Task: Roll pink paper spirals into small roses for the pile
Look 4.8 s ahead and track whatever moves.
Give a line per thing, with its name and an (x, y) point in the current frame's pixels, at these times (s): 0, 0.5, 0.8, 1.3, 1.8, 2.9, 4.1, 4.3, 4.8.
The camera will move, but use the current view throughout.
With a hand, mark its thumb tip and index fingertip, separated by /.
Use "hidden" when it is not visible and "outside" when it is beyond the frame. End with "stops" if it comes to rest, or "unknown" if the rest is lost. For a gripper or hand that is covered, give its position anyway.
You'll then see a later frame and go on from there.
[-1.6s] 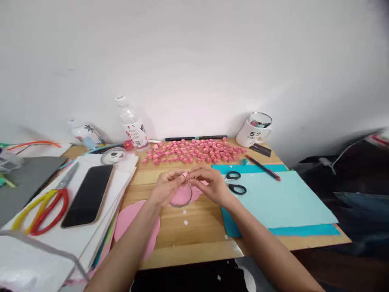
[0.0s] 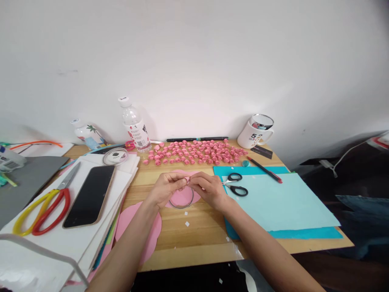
left hand: (190, 181)/(192, 177) (190, 181)/(191, 178) (190, 182)/(191, 178) (189, 184)/(190, 181) (189, 184)/(191, 181) (182, 175)/(183, 172) (191, 179)/(193, 177) stops
right hand: (192, 183)/(188, 184) (191, 184)/(188, 184) (191, 184)/(188, 184) (190, 184)/(188, 186) (191, 184)/(188, 186) (189, 186)/(190, 187) (195, 179)/(191, 179) (194, 178)/(191, 177) (194, 178)/(188, 176)

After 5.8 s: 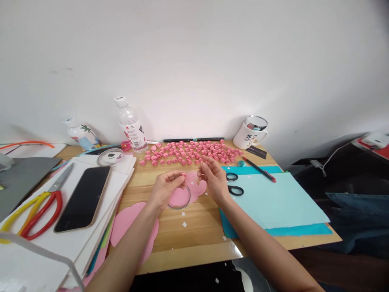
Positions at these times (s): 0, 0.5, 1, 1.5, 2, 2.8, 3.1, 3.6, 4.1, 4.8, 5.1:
small rolled pink paper rose: (184, 174) (185, 176) (185, 176) (185, 177) (185, 177) (151, 170) (150, 169) hidden hidden hidden (153, 168)
left hand: (188, 177)/(188, 174) (189, 180)/(188, 176) (185, 178)/(189, 173) (184, 180)/(185, 165) (185, 178)/(185, 166) (158, 169)/(160, 169) (153, 169)/(155, 169) (147, 162)/(147, 154) (137, 159)/(175, 149) (145, 174)/(149, 145) (205, 210)/(207, 181)
right hand: (203, 164)/(201, 159) (187, 179)/(187, 176) (188, 177)/(188, 176) (189, 177)/(187, 176) (191, 175)/(190, 171) (194, 172)/(193, 170) (193, 173)/(192, 172) (197, 169)/(199, 164) (234, 150)/(211, 146) (234, 150)/(217, 144) (223, 153)/(201, 149)

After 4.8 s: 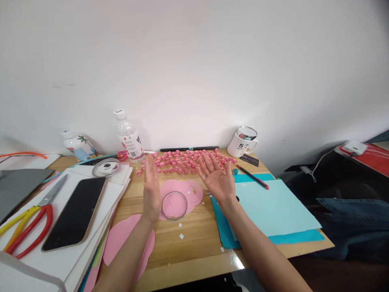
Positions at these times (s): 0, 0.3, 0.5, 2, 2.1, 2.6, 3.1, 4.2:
pink paper spiral: (194, 193) (194, 193) (194, 193) (194, 193) (194, 193) (193, 192) (188, 184) (186, 180)
left hand: (144, 185)/(147, 156) (202, 220)/(204, 190) (143, 177)/(156, 155) (182, 192)/(182, 183) (180, 197)/(183, 189) (169, 192)/(177, 195) (176, 185)/(178, 180) (193, 201)/(181, 166)
right hand: (229, 159)/(212, 153) (218, 163)/(197, 159) (237, 161)/(219, 151) (210, 228)/(199, 222) (206, 238)/(194, 234) (192, 189)/(194, 183) (194, 179)/(194, 181) (192, 178)/(193, 169)

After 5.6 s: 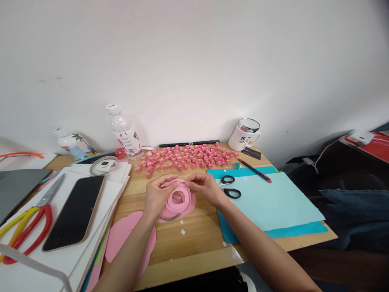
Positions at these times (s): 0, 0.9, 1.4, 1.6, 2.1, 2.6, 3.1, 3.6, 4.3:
pink paper spiral: (179, 196) (181, 198) (181, 198) (181, 198) (182, 198) (184, 196) (184, 196) (185, 196) (186, 200)
left hand: (181, 181)/(178, 176) (186, 183)/(181, 183) (183, 181)/(181, 182) (184, 181)/(181, 182) (183, 180)/(182, 182) (182, 180)/(182, 181) (183, 180)/(184, 182) (183, 181)/(184, 182) (186, 185)/(189, 192)
right hand: (186, 184)/(184, 185) (186, 184)/(183, 183) (186, 181)/(183, 182) (186, 183)/(183, 183) (186, 182)/(183, 184) (187, 181)/(186, 176) (189, 179)/(188, 173) (189, 181)/(190, 173) (186, 194)/(191, 183)

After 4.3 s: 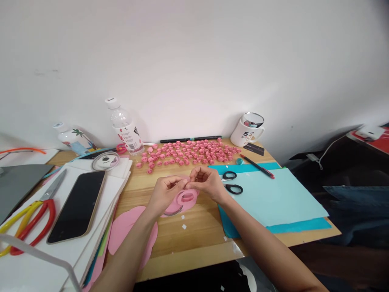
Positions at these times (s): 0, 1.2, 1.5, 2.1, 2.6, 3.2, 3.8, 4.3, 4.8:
pink paper spiral: (187, 195) (190, 211) (193, 206) (194, 204) stops
left hand: (187, 180)/(190, 188) (187, 181)/(189, 187) (187, 180)/(189, 185) (186, 180)/(186, 183) stops
right hand: (187, 189)/(192, 179) (186, 187)/(186, 181) (188, 178)/(186, 176) (186, 179)/(187, 179) (188, 178)/(189, 177) stops

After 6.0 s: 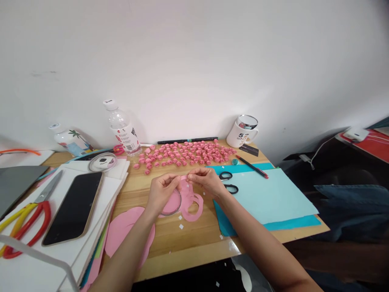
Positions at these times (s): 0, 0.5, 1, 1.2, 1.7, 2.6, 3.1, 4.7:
pink paper spiral: (190, 200) (191, 201) (190, 199) (189, 200) (189, 200) (189, 200) (189, 200) (187, 185)
left hand: (182, 178)/(182, 182) (183, 178)/(184, 181) (182, 177)/(183, 180) (182, 178)/(183, 181) (181, 178)/(182, 183) (182, 178)/(183, 182) (182, 177)/(183, 180) (176, 175)/(178, 168)
right hand: (189, 177)/(189, 175) (189, 177)/(189, 174) (189, 176)/(188, 173) (189, 177)/(188, 172) (190, 176)/(191, 174) (190, 176)/(191, 175) (190, 177)/(190, 173) (192, 171)/(193, 168)

